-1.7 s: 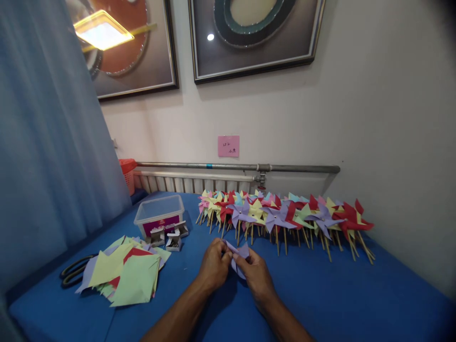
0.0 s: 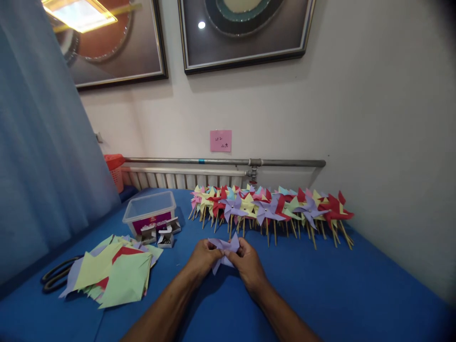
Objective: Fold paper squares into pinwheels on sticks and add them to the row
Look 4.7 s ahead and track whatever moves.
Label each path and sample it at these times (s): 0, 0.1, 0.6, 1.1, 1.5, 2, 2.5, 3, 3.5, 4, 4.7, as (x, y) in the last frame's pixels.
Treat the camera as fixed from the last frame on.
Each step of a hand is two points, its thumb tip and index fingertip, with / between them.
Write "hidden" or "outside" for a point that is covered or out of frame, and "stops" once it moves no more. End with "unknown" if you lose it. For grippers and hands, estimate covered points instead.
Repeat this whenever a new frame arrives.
purple paper pinwheel: (224, 252) (224, 251) (225, 251) (217, 263) (216, 264) (219, 258) (227, 246) (227, 246) (238, 240) (237, 239) (235, 242)
thin wooden stick: hidden hidden hidden hidden hidden hidden (192, 224) (199, 229) (213, 234) (219, 244) hidden
left hand: (230, 252)/(230, 251) (230, 251)/(230, 250) (226, 253)/(228, 252) (160, 198)/(159, 200) (162, 208)/(159, 208) unknown
right hand: (222, 248)/(226, 245) (222, 248)/(226, 244) (223, 249)/(222, 244) (215, 259)/(216, 258) (216, 264)/(219, 264) (218, 255)/(218, 250) (227, 245)/(226, 243) (228, 244)/(228, 242) (237, 240)/(241, 239) (238, 239)/(244, 240) (234, 241)/(238, 239)

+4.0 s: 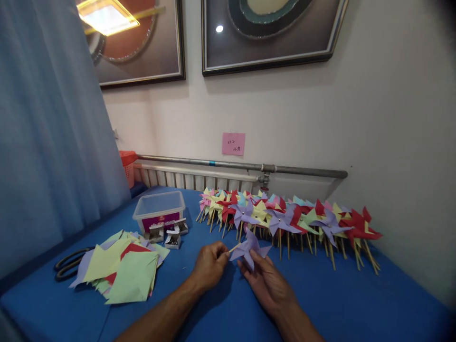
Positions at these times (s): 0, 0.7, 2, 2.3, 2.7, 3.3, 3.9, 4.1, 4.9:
left hand: (228, 251)/(226, 258) (239, 259)/(230, 264) (235, 261)/(230, 267) (235, 261)/(229, 267) stops
right hand: (250, 249)/(256, 250) (247, 251)/(250, 249) (245, 252)/(247, 250) stops

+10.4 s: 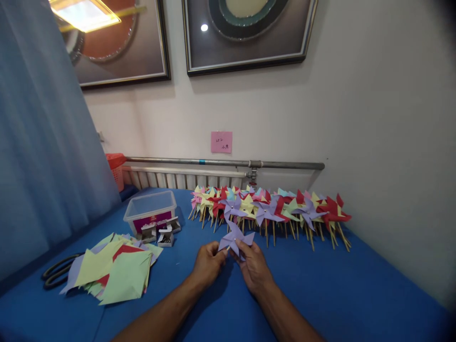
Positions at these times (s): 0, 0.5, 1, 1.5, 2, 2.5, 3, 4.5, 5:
purple paper pinwheel: (235, 239) (228, 225) (224, 220) (226, 221) (227, 222) (226, 222) (198, 201) stops
thin wooden stick: hidden (220, 241) (223, 239) (225, 240) (222, 241) (219, 239) (193, 215) hidden hidden
left hand: (232, 248)/(224, 257) (225, 244)/(218, 250) (226, 243)/(220, 247) (226, 247)/(221, 249) (223, 246)/(221, 251) (218, 243)/(217, 249) (196, 216)/(197, 217) (213, 231)/(213, 234) (137, 288)/(142, 279)
right hand: (235, 237)/(239, 237) (241, 234)/(242, 233) (218, 251)/(222, 262) (220, 251)/(224, 262) (221, 253)/(222, 261) (220, 255)/(219, 261) (219, 255)/(220, 263) (224, 244)/(224, 257) (221, 246)/(223, 259)

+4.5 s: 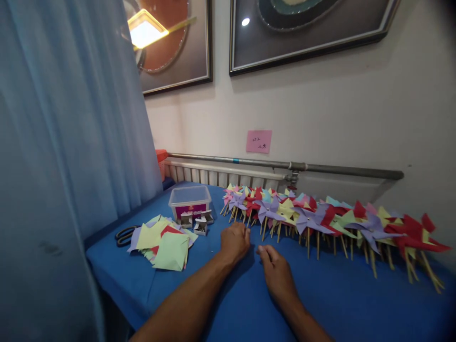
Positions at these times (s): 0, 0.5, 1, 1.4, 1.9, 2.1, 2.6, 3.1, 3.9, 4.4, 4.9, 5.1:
light green paper square: (172, 251) (172, 251) (172, 251) (172, 251) (174, 246) (174, 239) (197, 227) (267, 247) (262, 249) (268, 247) stops
left hand: (247, 230)/(246, 233) (179, 264)/(182, 258) (171, 256)/(172, 241) (174, 252)/(174, 243) (169, 246)/(172, 246) (166, 236)/(168, 235) (189, 223)/(192, 226) (257, 238)/(258, 240) (259, 239)/(251, 243) (255, 236)/(251, 238) (257, 250)/(262, 245) (255, 251)/(261, 253)
right hand: (259, 245)/(258, 257) (256, 246)/(256, 259) (255, 246)/(256, 259) (255, 247)/(257, 260) (255, 246)/(257, 259) (255, 246)/(256, 259) (253, 246)/(251, 255) (269, 242)/(264, 244) (268, 243)/(262, 240) (264, 244)/(264, 239) stops

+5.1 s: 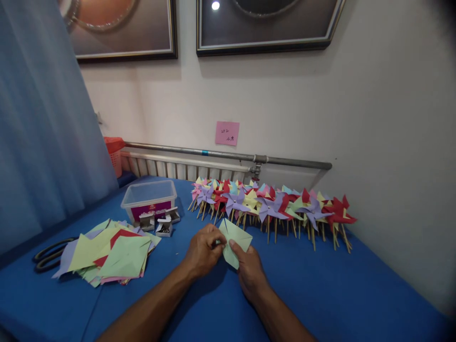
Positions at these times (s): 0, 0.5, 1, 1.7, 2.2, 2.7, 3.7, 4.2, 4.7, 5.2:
left hand: (222, 245)/(228, 246) (224, 241)/(218, 245) (227, 247)/(220, 240) (228, 239)/(221, 243) (227, 235)/(220, 240) (229, 241)/(220, 247) (222, 232)/(215, 235) (224, 243)/(226, 246) (225, 243)/(230, 245) (223, 232)/(219, 237)

